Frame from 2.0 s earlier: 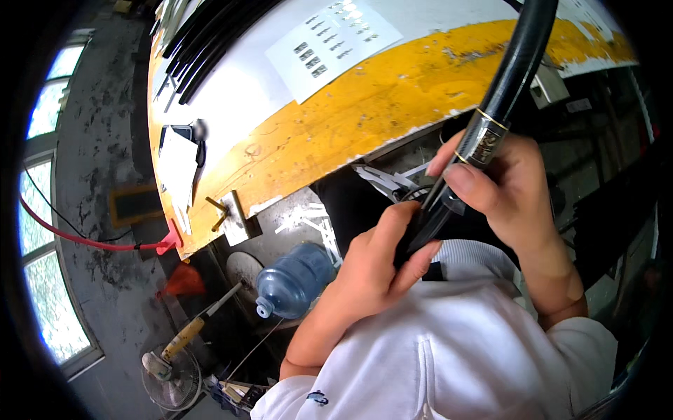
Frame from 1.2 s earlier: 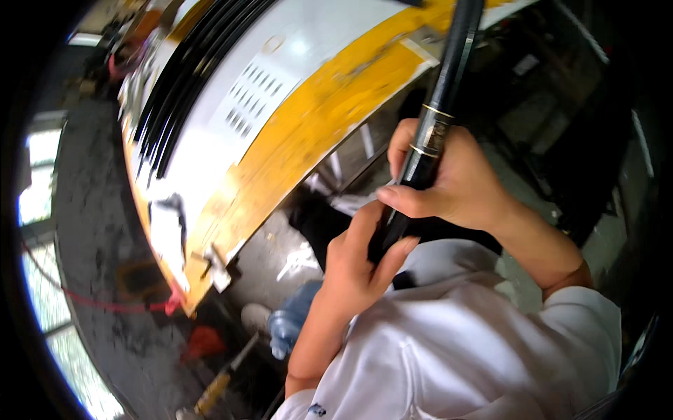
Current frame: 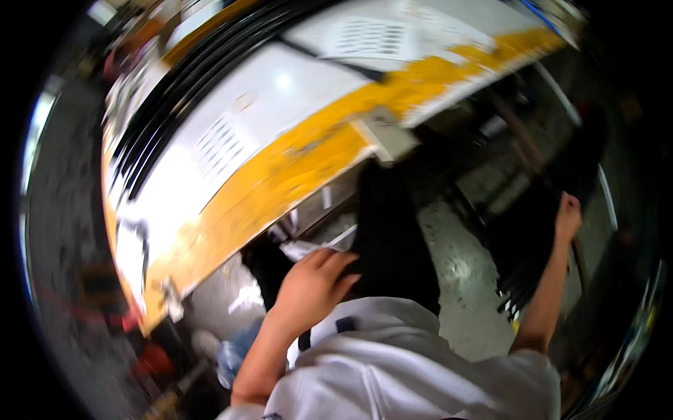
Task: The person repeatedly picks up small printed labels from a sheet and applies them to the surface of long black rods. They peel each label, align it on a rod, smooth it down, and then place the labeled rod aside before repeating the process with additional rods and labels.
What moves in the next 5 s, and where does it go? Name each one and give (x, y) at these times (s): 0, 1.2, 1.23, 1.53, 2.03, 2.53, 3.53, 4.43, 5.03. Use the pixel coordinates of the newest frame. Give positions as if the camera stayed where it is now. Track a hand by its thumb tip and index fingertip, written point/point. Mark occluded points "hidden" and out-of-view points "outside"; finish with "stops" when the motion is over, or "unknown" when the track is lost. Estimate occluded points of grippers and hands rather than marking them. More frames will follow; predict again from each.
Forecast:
long black rod: (216, 82) (214, 81) (216, 79) (214, 80) (219, 166) (199, 251) (215, 247) stops
white label sheet: (221, 150) (221, 150) (221, 150) (221, 150) (221, 150) (221, 150) (221, 150) (220, 170) (216, 171)
left hand: (353, 279)/(351, 261) (226, 288)/(218, 279) (227, 288)/(218, 279) (225, 287)/(217, 277) (185, 274)/(145, 257) (187, 286)/(165, 268) (197, 284)/(181, 263) (218, 227)/(210, 188) (218, 227)/(209, 187)
right hand: (563, 191)/(566, 193) (270, 37)/(255, 30) (271, 37)/(257, 29) (269, 33)/(257, 27) (339, 47)/(302, 44) (366, 127)/(336, 116) (327, 165)/(307, 155) (215, 160)/(214, 154) (214, 159)/(216, 153)

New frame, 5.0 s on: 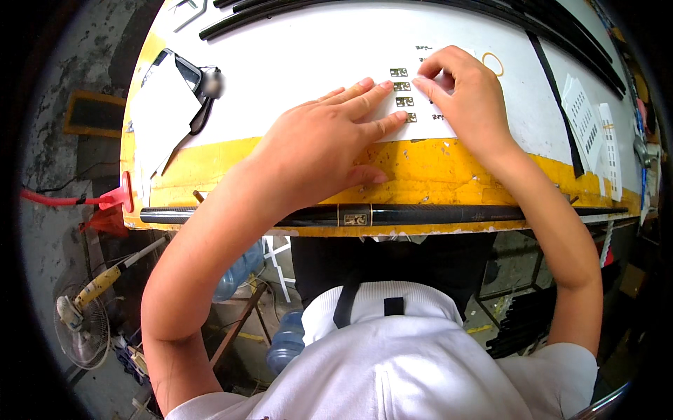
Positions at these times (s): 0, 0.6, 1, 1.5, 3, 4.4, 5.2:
white label sheet: (421, 99) (418, 96) (435, 121) stops
small gold printed label: (399, 72) (395, 72) (406, 76) (457, 313) (369, 260) (353, 219) (354, 220)
left hand: (378, 168)/(405, 113) (378, 174)/(400, 120) (385, 149)/(397, 115) (415, 270)/(393, 201) (345, 258)/(333, 263) (326, 222)/(313, 239) (327, 222)/(312, 238)
right hand: (420, 79)/(425, 74) (409, 62)/(409, 66) (424, 55)/(405, 59) (512, 271)/(497, 252) (410, 250)/(412, 251) (394, 227)/(391, 222) (393, 226)/(391, 223)

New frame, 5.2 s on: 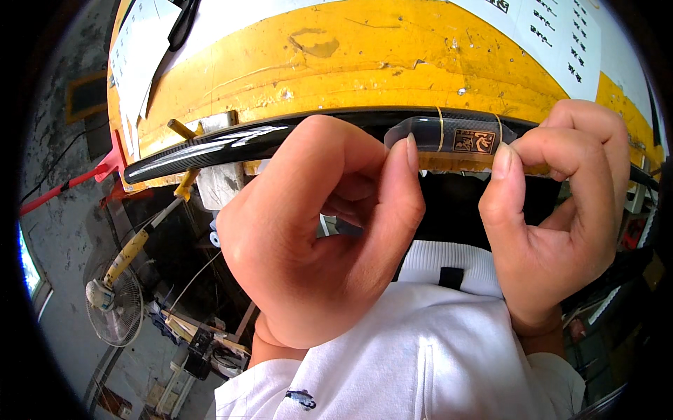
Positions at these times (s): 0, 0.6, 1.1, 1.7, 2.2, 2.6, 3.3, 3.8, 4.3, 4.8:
long black rod: (463, 119) (463, 119) (463, 119) (463, 119) (463, 119) (463, 119) hidden (653, 278) (660, 253) (600, 313)
small gold printed label: (471, 141) (471, 140) (473, 140) (473, 144) (468, 132) (463, 133) (616, 300) (616, 289) (616, 283) hidden
left hand: (408, 144)/(380, 175) (408, 142)/(383, 174) (407, 143)/(382, 177) (408, 142)/(383, 175) (405, 137)/(385, 169) (376, 136)/(343, 152) (519, 322)/(539, 296) (540, 308)/(559, 303) (557, 309)/(577, 290) (539, 273)/(561, 261)
right hand: (509, 159)/(521, 154) (507, 160)/(518, 155) (506, 160)/(519, 157) (511, 185)/(511, 160) (457, 195)/(438, 122) (561, 167)/(571, 126) (601, 315)/(609, 294) (629, 326)/(651, 260) (605, 300)/(619, 286) (589, 303)/(591, 312)

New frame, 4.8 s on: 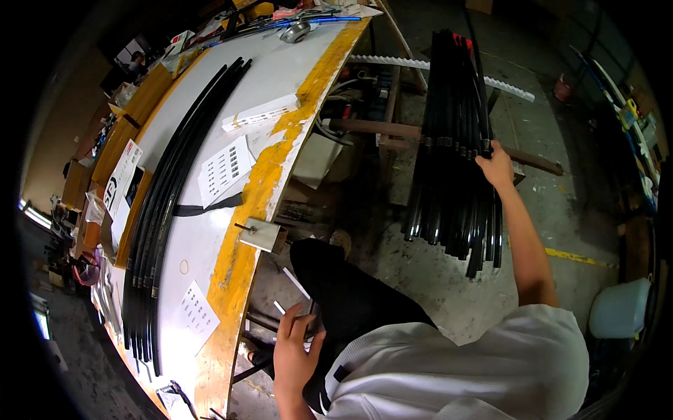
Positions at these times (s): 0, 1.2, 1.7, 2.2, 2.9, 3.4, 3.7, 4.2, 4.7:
thin-framed eyeglasses: hidden hidden hidden hidden (221, 350) (177, 313) (184, 313) stops
left hand: (322, 334)/(312, 318) (322, 332)/(309, 319) outside unknown
right hand: (476, 158)/(493, 141) (425, 117)/(424, 113) (210, 398)/(201, 396) (168, 404)/(183, 403) (219, 315)/(214, 311) (173, 283)/(174, 282) (179, 285)/(180, 283) stops

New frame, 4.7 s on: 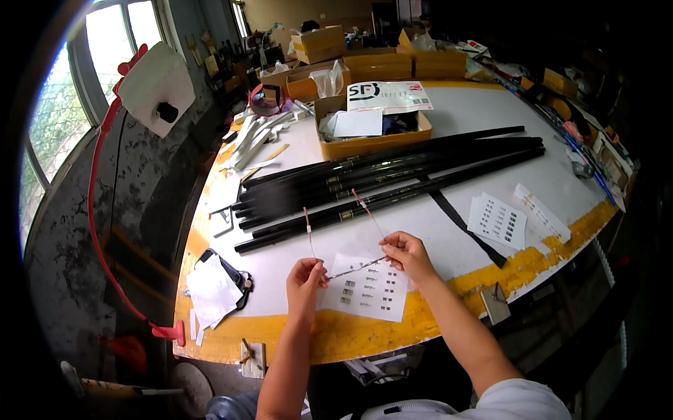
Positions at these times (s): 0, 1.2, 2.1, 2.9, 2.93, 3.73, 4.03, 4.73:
thin-framed eyeglasses: (355, 269) (357, 270) (358, 273) (357, 273) (357, 273) (356, 275) (360, 276) (362, 282)
right hand: (384, 248)/(382, 246) (386, 248)/(383, 246) (386, 247)/(383, 246) (386, 249)/(383, 244) (386, 249)/(383, 244) (386, 250)/(382, 245) (388, 252)/(384, 238) (393, 258)/(387, 247)

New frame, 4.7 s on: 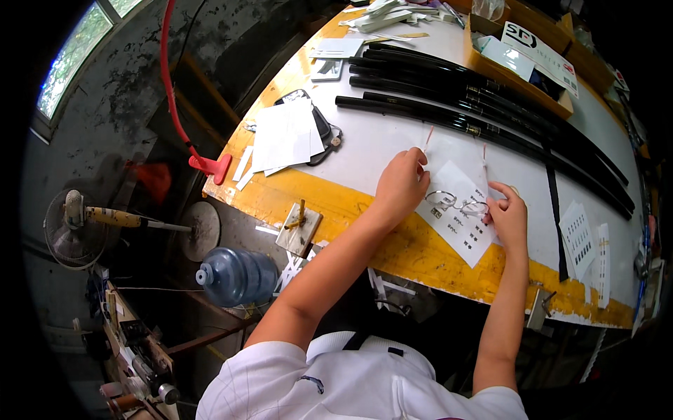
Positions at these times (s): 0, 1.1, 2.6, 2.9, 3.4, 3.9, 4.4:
white-framed mirror: (327, 67) (328, 68) (313, 65) (411, 73) (562, 214) (608, 237) (607, 276)
left hand: (423, 172)/(423, 162) (354, 77)/(344, 73) (316, 48)/(313, 62) (428, 79)/(407, 68) (552, 263)/(562, 192) (545, 318)/(584, 213) (537, 360)/(569, 284)
right hand: (491, 200)/(490, 185) (523, 213)/(521, 206) (503, 214)/(505, 209) (509, 214)/(510, 207) (561, 257)/(562, 244) (612, 280)/(612, 264) (605, 343)/(615, 304)

